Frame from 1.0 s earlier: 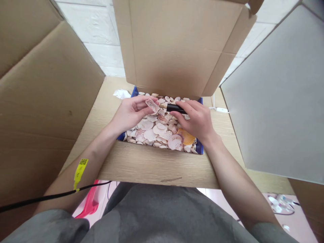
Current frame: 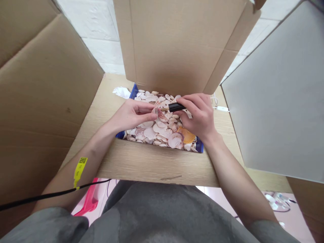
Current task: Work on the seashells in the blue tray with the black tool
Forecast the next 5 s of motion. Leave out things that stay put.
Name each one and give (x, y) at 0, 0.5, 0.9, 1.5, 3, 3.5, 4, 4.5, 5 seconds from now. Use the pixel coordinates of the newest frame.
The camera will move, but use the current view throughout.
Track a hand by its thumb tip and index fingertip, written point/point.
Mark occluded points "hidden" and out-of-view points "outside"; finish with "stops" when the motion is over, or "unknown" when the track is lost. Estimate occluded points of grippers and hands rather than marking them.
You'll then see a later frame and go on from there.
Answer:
black rotary tool: (181, 106) (180, 108) (180, 107) (178, 111) (177, 112) (175, 115) (176, 113) (178, 109) (178, 108)
small pinkish-white seashell: (157, 111) (156, 111) (155, 110) (156, 110) (156, 112) (158, 113) (158, 113) (155, 107) (155, 105)
left hand: (158, 118)/(163, 111) (158, 116)/(162, 110) (159, 117)/(163, 111) (158, 116)/(163, 110) (159, 118)/(164, 111) (160, 119)/(165, 111) (160, 119)/(165, 109) (159, 111)/(162, 106) (158, 109)/(161, 102)
right hand: (177, 110)/(176, 102) (173, 113)/(174, 104) (174, 113)/(174, 102) (174, 116)/(171, 105) (172, 117)/(172, 107) (170, 120)/(169, 111) (172, 119)/(170, 111) (173, 114)/(172, 106) (173, 113)/(173, 106)

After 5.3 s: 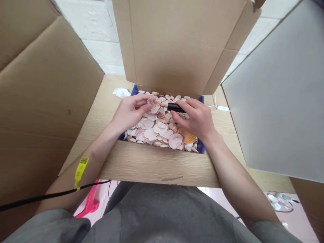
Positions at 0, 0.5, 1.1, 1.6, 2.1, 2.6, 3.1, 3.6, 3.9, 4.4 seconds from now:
left hand: (156, 106)/(158, 101) (155, 106)/(158, 101) (158, 109)/(160, 103) (158, 110)/(161, 105) (158, 111)/(161, 109) (160, 112)/(163, 107) (158, 106)/(160, 103) (158, 105)/(159, 100) (158, 104)/(159, 100) (158, 109)/(161, 105)

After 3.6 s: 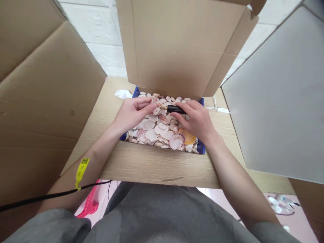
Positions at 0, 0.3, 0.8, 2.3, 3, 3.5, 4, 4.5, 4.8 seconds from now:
small pinkish-white seashell: (155, 105) (155, 105) (157, 108) (157, 110) (156, 109) (156, 107) (156, 107) (159, 111) (159, 111)
left hand: (159, 106)/(161, 102) (159, 106)/(160, 102) (159, 110)/(162, 106) (162, 114)/(167, 109) (161, 112)/(163, 106) (161, 113)/(164, 110) (159, 110)/(162, 103) (162, 118)/(166, 106) (162, 117)/(166, 106)

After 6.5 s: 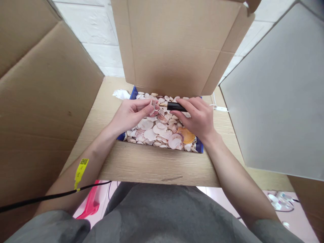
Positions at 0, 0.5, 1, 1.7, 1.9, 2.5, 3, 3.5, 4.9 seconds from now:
black rotary tool: (179, 107) (181, 104) (180, 106) (177, 112) (178, 109) (178, 109) (175, 115) (176, 113) (178, 106)
left hand: (156, 108)/(158, 113) (158, 109)/(161, 112) (158, 109)/(161, 113) (156, 107)/(160, 101) (157, 109)/(160, 106) (158, 110)/(160, 104) (161, 119)/(164, 107) (157, 110)/(161, 104) (156, 108)/(161, 107)
right hand: (174, 113)/(176, 101) (177, 110)/(179, 98) (175, 112)/(176, 101) (170, 116)/(176, 111) (172, 114)/(176, 104) (172, 114)/(175, 105) (168, 120)/(174, 114) (169, 117)/(175, 111) (175, 112)/(176, 100)

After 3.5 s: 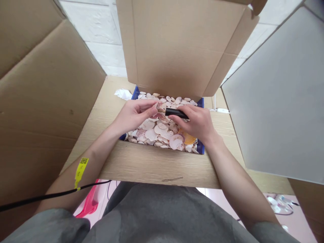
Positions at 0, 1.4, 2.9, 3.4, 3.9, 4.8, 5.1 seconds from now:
black rotary tool: (178, 113) (180, 107) (180, 108) (180, 110) (180, 108) (179, 112) (180, 107)
left hand: (159, 110)/(164, 104) (158, 108)/(163, 107) (158, 110)/(163, 108) (160, 113)/(164, 114) (159, 111)/(162, 113) (159, 106)/(161, 106) (161, 112)/(164, 116)
right hand: (171, 118)/(177, 111) (177, 113)/(178, 100) (176, 114)/(176, 102) (175, 115)/(177, 104) (174, 115)/(177, 103) (173, 116)/(175, 109) (176, 112)/(178, 101)

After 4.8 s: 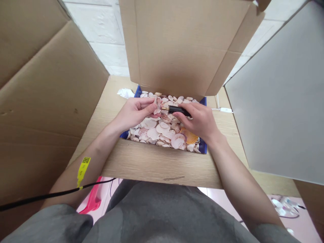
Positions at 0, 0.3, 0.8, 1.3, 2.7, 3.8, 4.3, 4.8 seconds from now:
left hand: (161, 105)/(163, 105) (163, 111)/(166, 115) (161, 108)/(163, 113) (161, 108)/(164, 110) (162, 109)/(163, 114) (162, 106)/(165, 104) (164, 112)/(168, 107) (165, 112)/(168, 106)
right hand: (175, 115)/(177, 108) (178, 111)/(180, 100) (176, 113)/(177, 104) (178, 112)/(178, 100) (180, 111)/(178, 101) (179, 112)/(178, 101) (173, 119)/(174, 110) (172, 118)/(175, 111)

